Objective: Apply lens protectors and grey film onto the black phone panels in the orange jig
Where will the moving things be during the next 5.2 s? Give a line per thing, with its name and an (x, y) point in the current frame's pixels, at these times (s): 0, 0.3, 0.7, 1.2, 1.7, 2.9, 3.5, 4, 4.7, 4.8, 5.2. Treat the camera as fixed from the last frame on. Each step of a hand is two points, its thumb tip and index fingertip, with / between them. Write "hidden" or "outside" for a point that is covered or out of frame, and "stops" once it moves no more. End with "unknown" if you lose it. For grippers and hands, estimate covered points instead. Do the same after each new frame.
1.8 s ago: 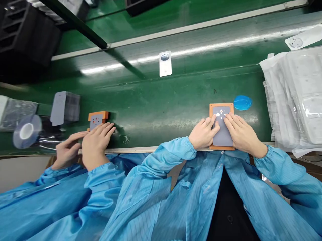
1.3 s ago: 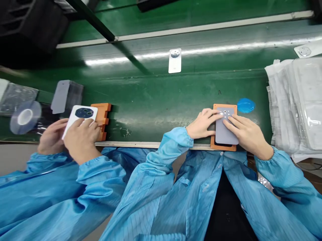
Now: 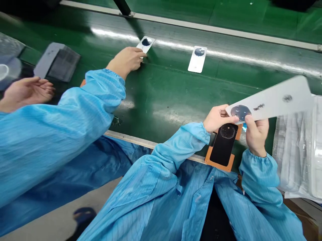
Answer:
white and grey phone back panel: (267, 104) (246, 119) (206, 117) (198, 122) (195, 135) (203, 128) (260, 130) (299, 77) (258, 78) stops
left hand: (242, 120)/(236, 116) (242, 123)/(232, 118) (238, 127)/(232, 119) (233, 140)/(226, 129) (239, 139)/(227, 133) unknown
right hand: (246, 116)/(246, 110) (236, 119)/(239, 117) (238, 123)/(239, 122) (233, 132)/(236, 132) (233, 136)/(234, 138) (235, 130)/(237, 128) (238, 125)/(242, 122) (260, 88)/(263, 89) outside outside (297, 195)/(304, 202)

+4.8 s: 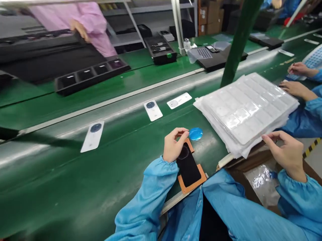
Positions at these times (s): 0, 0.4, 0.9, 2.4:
left hand: (188, 134)/(187, 133) (238, 149)/(235, 150) (243, 149)/(238, 150) (247, 154)/(245, 151)
right hand: (261, 138)/(264, 141) (243, 152)/(247, 153) (247, 153)/(247, 156) (253, 152)/(253, 152)

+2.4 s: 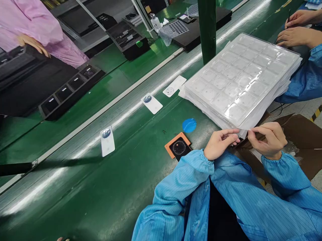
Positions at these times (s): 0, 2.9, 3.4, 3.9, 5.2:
white and grey phone back panel: (152, 103) (122, 101) (142, 147) (168, 131) (170, 129)
clear plastic tray: (241, 79) (282, 154) (272, 162) hidden hidden
round camera lens cover: hidden (224, 116) (235, 113) hidden (178, 146)
left hand: (241, 136)/(241, 132) (127, 110)/(121, 109) (130, 142)/(133, 141) (144, 149)/(143, 142) (135, 150)/(154, 141)
right hand: (250, 130)/(250, 131) (307, 132)/(312, 140) (234, 116)/(234, 107) unknown

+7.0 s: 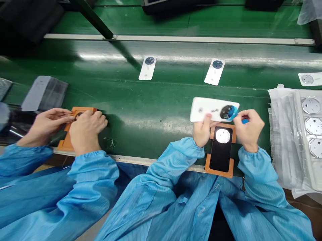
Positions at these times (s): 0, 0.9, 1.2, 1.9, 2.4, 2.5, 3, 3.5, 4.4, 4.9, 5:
white and grey phone back panel: (214, 110) (226, 149) (226, 149) (223, 151) (222, 150) (223, 151) (223, 149) (224, 151) (267, 160) stops
round blue backing film: (233, 114) (246, 126) stops
left hand: (208, 113)/(214, 109) (217, 150)/(228, 146) (216, 151)/(227, 147) (215, 144)/(220, 141) (214, 148)/(219, 142) (214, 148)/(219, 143) (212, 153)/(219, 146) (212, 153)/(220, 135) (266, 168)/(263, 161) (261, 164)/(262, 162) (263, 166)/(262, 162)
right hand: (240, 118)/(239, 119) (238, 155)/(228, 148) (238, 156)/(228, 149) (232, 149)/(225, 137) (231, 152)/(225, 138) (231, 153)/(225, 139) (231, 159)/(225, 142) (235, 156)/(225, 146) unknown

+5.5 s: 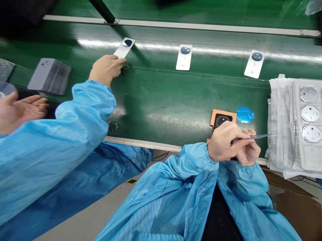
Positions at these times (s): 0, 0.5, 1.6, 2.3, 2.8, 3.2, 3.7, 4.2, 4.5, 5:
white and grey phone back panel: (257, 137) (260, 104) (241, 64) stops
white and grey phone back panel: (255, 64) (255, 64) (266, 54) (195, 75) (200, 86) (201, 86) (203, 87) (215, 92) (219, 98) (222, 100)
round camera lens cover: hidden (232, 115) (232, 64) stops
round camera lens cover: hidden hidden hidden outside (311, 98) (223, 121) (222, 123) stops
round blue backing film: hidden hidden hidden (204, 90) (204, 99) (204, 100) (206, 103) (225, 96) (226, 96) (228, 97)
left hand: (255, 141)/(246, 139) (233, 117)/(220, 116) (214, 92)/(216, 90) (211, 88)/(208, 84) (211, 90)/(208, 88) (211, 88)/(209, 89) (214, 92)/(212, 91) (218, 98)/(222, 98) (220, 104)/(224, 100) (222, 107)/(227, 101)
right hand: (250, 138)/(245, 127) (232, 116)/(237, 114) (266, 55)/(272, 50) (312, 82)/(316, 81) (305, 99)/(310, 94) (226, 129)/(219, 124) (219, 122)/(216, 120) (223, 101)/(223, 104) (226, 101)/(224, 104) (228, 102)/(226, 104)

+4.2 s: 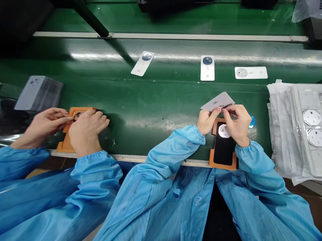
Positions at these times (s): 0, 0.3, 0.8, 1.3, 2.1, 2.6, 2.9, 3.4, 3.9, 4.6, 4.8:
white and grey phone back panel: (218, 103) (221, 109) (224, 111) (222, 106) (215, 100) (226, 136) (218, 135) (220, 139) (232, 145) (228, 144) (228, 144)
round blue backing film: (227, 106) (228, 106) (230, 106) (231, 106) (241, 111) (251, 127) (246, 125) (247, 121) stops
left hand: (220, 108)/(223, 106) (222, 113)/(225, 108) (225, 116)/(229, 109) (221, 112)/(224, 109) (210, 103)/(214, 104) (218, 137)/(230, 130) (211, 136)/(224, 130) (211, 138)/(225, 132) (220, 143)/(230, 140) (216, 141)/(222, 136) (216, 142)/(222, 136)
right hand: (225, 110)/(224, 112) (228, 110)/(226, 112) (230, 110)/(228, 112) (235, 110)/(234, 112) (245, 115)/(244, 117) (251, 136)/(249, 132) (241, 141)/(241, 130) (243, 132)/(243, 123) (241, 146)/(231, 140) (234, 145)/(228, 136) (233, 145)/(227, 135)

